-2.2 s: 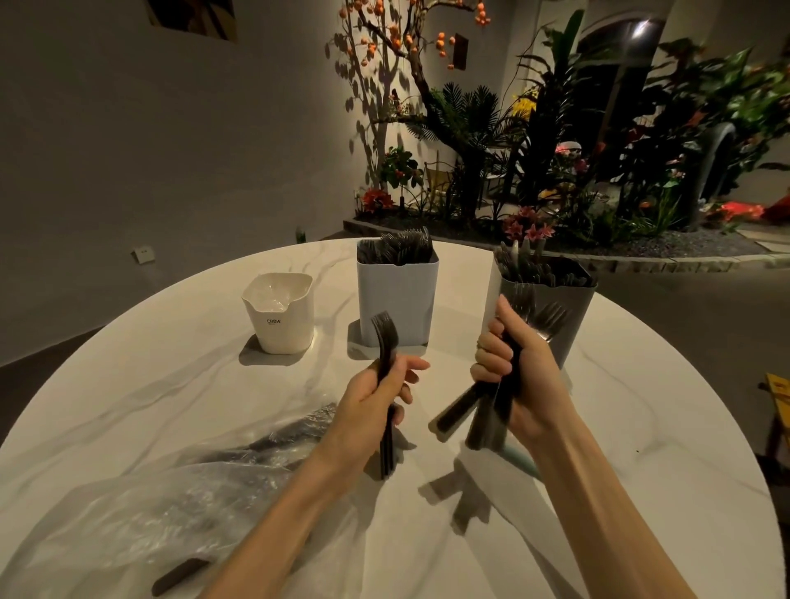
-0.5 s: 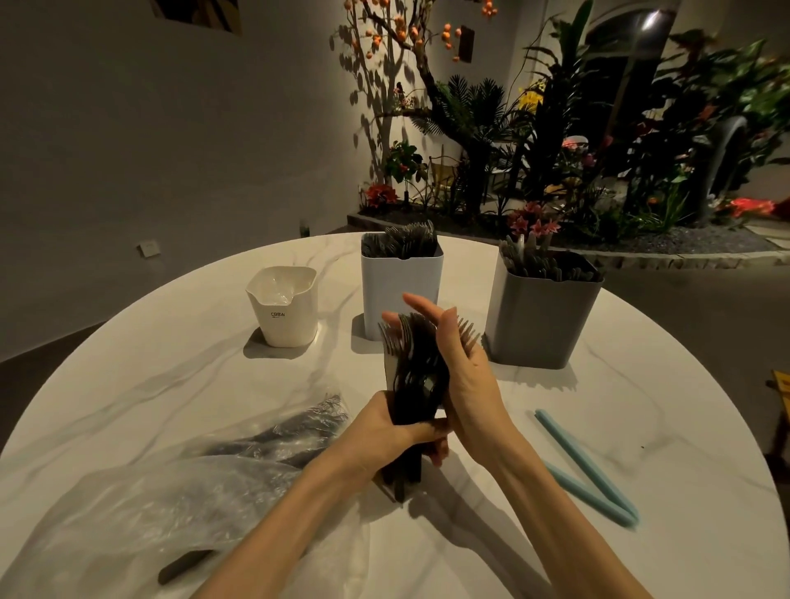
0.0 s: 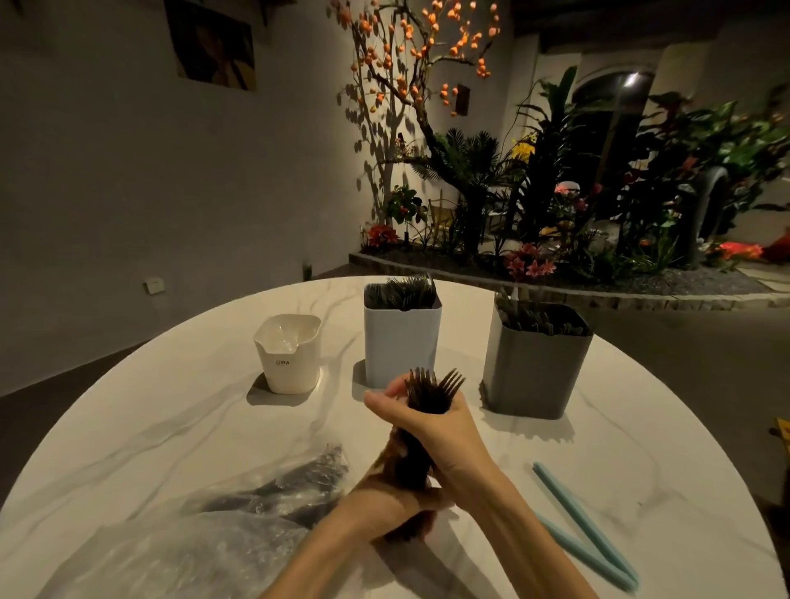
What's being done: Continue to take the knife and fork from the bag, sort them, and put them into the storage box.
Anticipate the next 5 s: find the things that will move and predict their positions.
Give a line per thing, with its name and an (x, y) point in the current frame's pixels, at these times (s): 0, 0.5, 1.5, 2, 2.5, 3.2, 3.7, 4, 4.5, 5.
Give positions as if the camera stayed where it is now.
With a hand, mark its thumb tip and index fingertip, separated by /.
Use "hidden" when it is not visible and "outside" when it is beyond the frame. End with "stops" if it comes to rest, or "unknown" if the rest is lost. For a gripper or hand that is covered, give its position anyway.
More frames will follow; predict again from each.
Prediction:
bunch of black plastic forks: (417, 445) (469, 235) (411, 289) hidden hidden hidden hidden hidden hidden hidden
translucent plastic bag: (197, 543) (197, 543) (197, 543) (197, 543) (197, 543) (197, 543) (197, 543) outside outside outside
bunch of dark plastic forks: (274, 492) (274, 492) (274, 492) (274, 492) (274, 492) (274, 492) (274, 492) (274, 492) (290, 522) (271, 541)
right hand: (365, 402)/(384, 405) (439, 170)/(453, 197) (396, 244)/(415, 233) (413, 254)/(408, 279) (400, 267)/(396, 273) (392, 244)/(394, 251) outside/(273, 514) (341, 465)/(325, 458) (283, 594)/(246, 518) outside/(232, 555)

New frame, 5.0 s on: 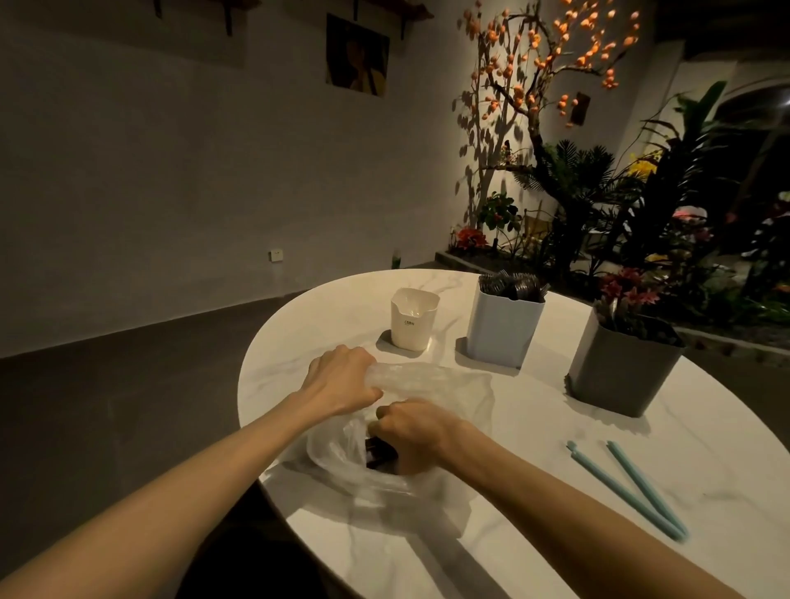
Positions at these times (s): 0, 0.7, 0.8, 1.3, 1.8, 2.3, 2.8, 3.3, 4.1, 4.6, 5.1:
translucent plastic bag: (401, 426) (415, 401) (420, 407) (417, 411) (416, 416) (419, 425) (413, 424) (408, 421) (405, 429) (419, 453) (419, 453)
bunch of dark plastic forks: (385, 450) (425, 405) (426, 403) (424, 402) (431, 404) (433, 400) (428, 399) (434, 393) (430, 381) (461, 359) (488, 361)
small clear plastic spoon: hidden hidden hidden hidden hidden hidden hidden hidden hidden (493, 260) (572, 282)
left hand: (381, 386)/(371, 380) (383, 393)/(387, 369) (384, 409)/(403, 366) (404, 423)/(420, 365) (412, 390)/(414, 341) (412, 412)/(404, 399) (364, 403)/(362, 401) (382, 398)/(378, 391) (372, 357)/(393, 353) (375, 325)/(387, 324) (522, 369)/(514, 376)
right hand: (379, 457)/(381, 434) (430, 415)/(428, 410) (425, 416)/(431, 413) (417, 417)/(426, 415) (431, 423)/(431, 415) (432, 417)/(441, 416) (431, 414)/(445, 418) (430, 407)/(428, 405) (423, 394)/(428, 394) (475, 307)/(463, 306) (531, 311)/(513, 317)

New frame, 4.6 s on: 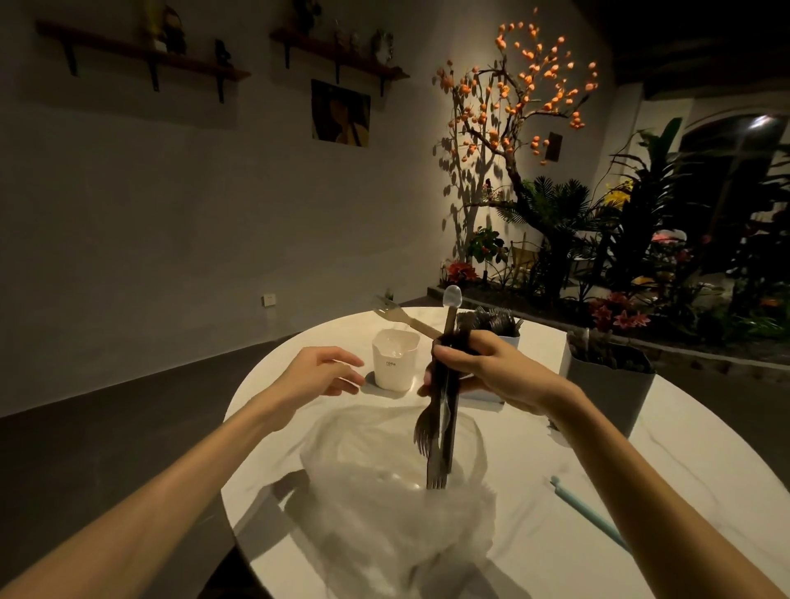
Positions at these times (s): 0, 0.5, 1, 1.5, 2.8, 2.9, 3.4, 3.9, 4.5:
bunch of dark plastic forks: (442, 398) (476, 395) (497, 434) (502, 435) (388, 382) (376, 380) (374, 382) (432, 389) (468, 414)
small clear plastic spoon: (452, 304) (531, 319) (542, 387) (558, 386) (448, 344) (415, 342) (400, 343) hidden hidden
left hand: (350, 370)/(362, 369) (490, 407)/(486, 413) (515, 452)/(506, 461) (513, 457)/(507, 465) (411, 377)/(413, 392) (400, 376)/(404, 390) (397, 378)/(401, 392) (458, 387)/(455, 395) (492, 419)/(507, 436)
right hand: (438, 350)/(428, 348) (495, 349)/(479, 355) (516, 391)/(493, 403) (539, 396)/(506, 395) (433, 350)/(424, 353) (414, 330)/(407, 338) (401, 337)/(405, 332) (440, 356)/(428, 377) (515, 381)/(502, 398)

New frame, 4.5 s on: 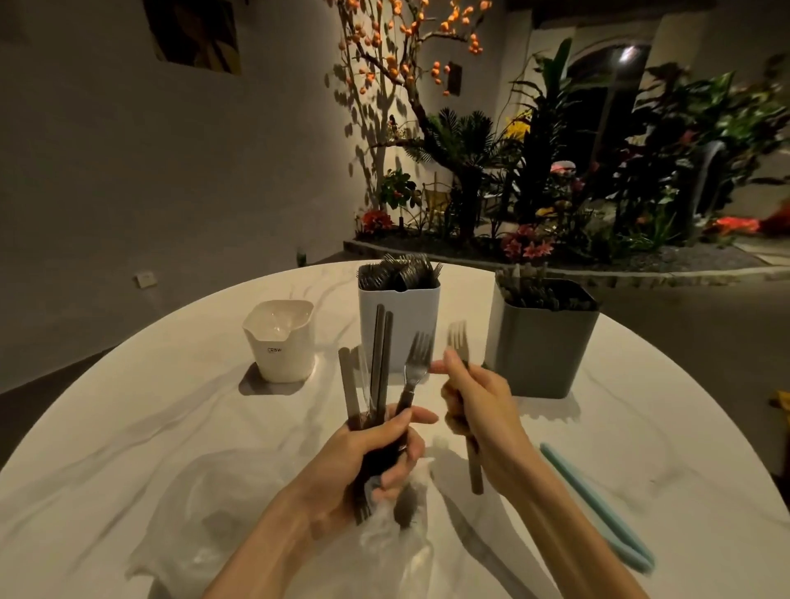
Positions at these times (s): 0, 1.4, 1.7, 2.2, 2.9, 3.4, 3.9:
bunch of dark plastic forks: (380, 414) (511, 369) (487, 386) (488, 393) (440, 434) (425, 429) (409, 422)
small clear plastic spoons: hidden (460, 344) (374, 376) (338, 386) hidden hidden hidden
left hand: (414, 416)/(438, 432) (418, 436)/(432, 451) (387, 402)/(403, 403) (357, 385)/(348, 411) (346, 361)/(360, 388) (386, 432)/(391, 436) (411, 478)/(426, 444)
right hand: (441, 352)/(425, 379) (493, 332)/(494, 355) (449, 357)/(453, 377) (456, 358)/(463, 381) (397, 382)/(393, 411) (364, 420)/(376, 411) (390, 445)/(386, 424)

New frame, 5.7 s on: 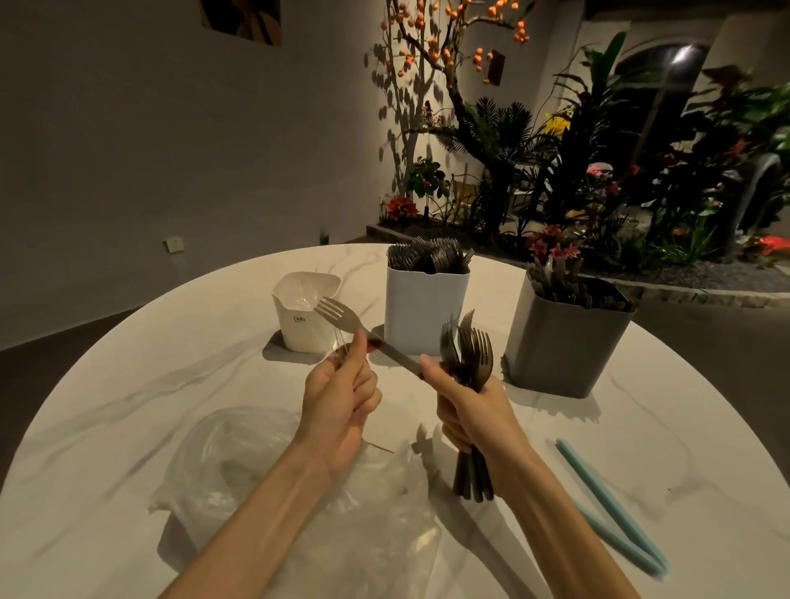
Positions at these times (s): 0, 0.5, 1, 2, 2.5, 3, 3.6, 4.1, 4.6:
bunch of dark plastic forks: (470, 401) (486, 388) (487, 384) (432, 388) (406, 402) stops
small clear plastic spoons: (339, 346) (353, 348) (362, 350) (386, 356) (353, 348) (358, 345) (352, 341) (360, 345) (364, 348)
left hand: (361, 335)/(360, 357) (404, 362)/(397, 371) (415, 371)/(412, 377) (439, 380)/(439, 362) (409, 357)/(399, 376) (421, 369)/(407, 387) (412, 376)/(413, 377) (413, 368)/(416, 381) (425, 360)/(415, 370)
right hand: (418, 359)/(430, 397) (460, 337)/(438, 362) (471, 328)/(448, 358) (396, 384)/(404, 379) (380, 394)/(374, 385) (384, 402)/(376, 414) (410, 383)/(404, 380) (422, 353)/(418, 366) (412, 361)/(405, 369)

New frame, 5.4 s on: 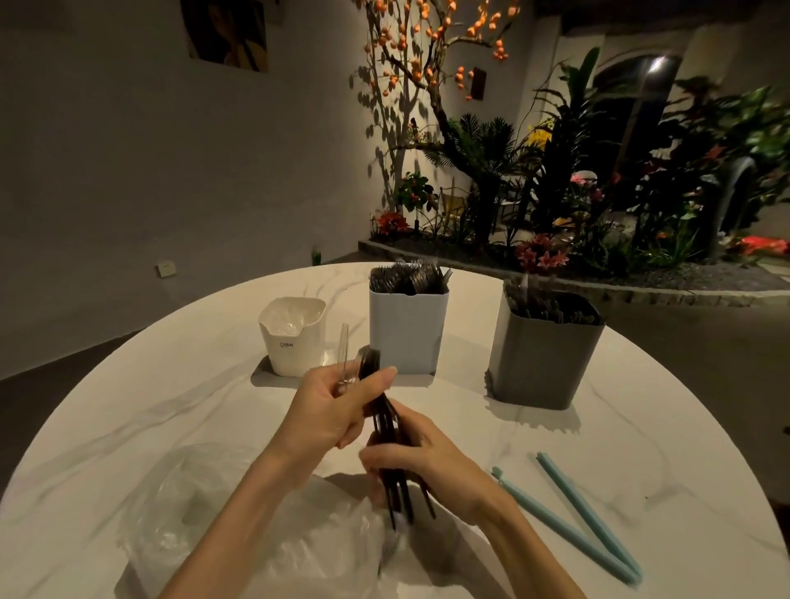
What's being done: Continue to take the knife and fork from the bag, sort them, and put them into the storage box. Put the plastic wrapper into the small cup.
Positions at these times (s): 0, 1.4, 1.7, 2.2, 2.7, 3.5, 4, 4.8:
bunch of dark plastic forks: (388, 426) (458, 241) (437, 272) hidden hidden hidden hidden hidden
small clear plastic spoons: (343, 358) (425, 241) (419, 237) (418, 234) (403, 236) (363, 262) (283, 253) (292, 311)
left hand: (394, 373)/(386, 390) (430, 265)/(417, 266) (435, 266)/(415, 267) (432, 268)/(415, 272) (420, 266)/(420, 278) (365, 270)/(372, 271) (290, 241)/(294, 240) (298, 292)/(281, 286)
right hand: (355, 448)/(353, 413) (432, 226)/(435, 238) (422, 208)/(445, 196) (440, 234)/(439, 231) (400, 201)/(397, 205) (372, 247)/(371, 249) (283, 275)/(289, 263) (314, 297)/(313, 296)

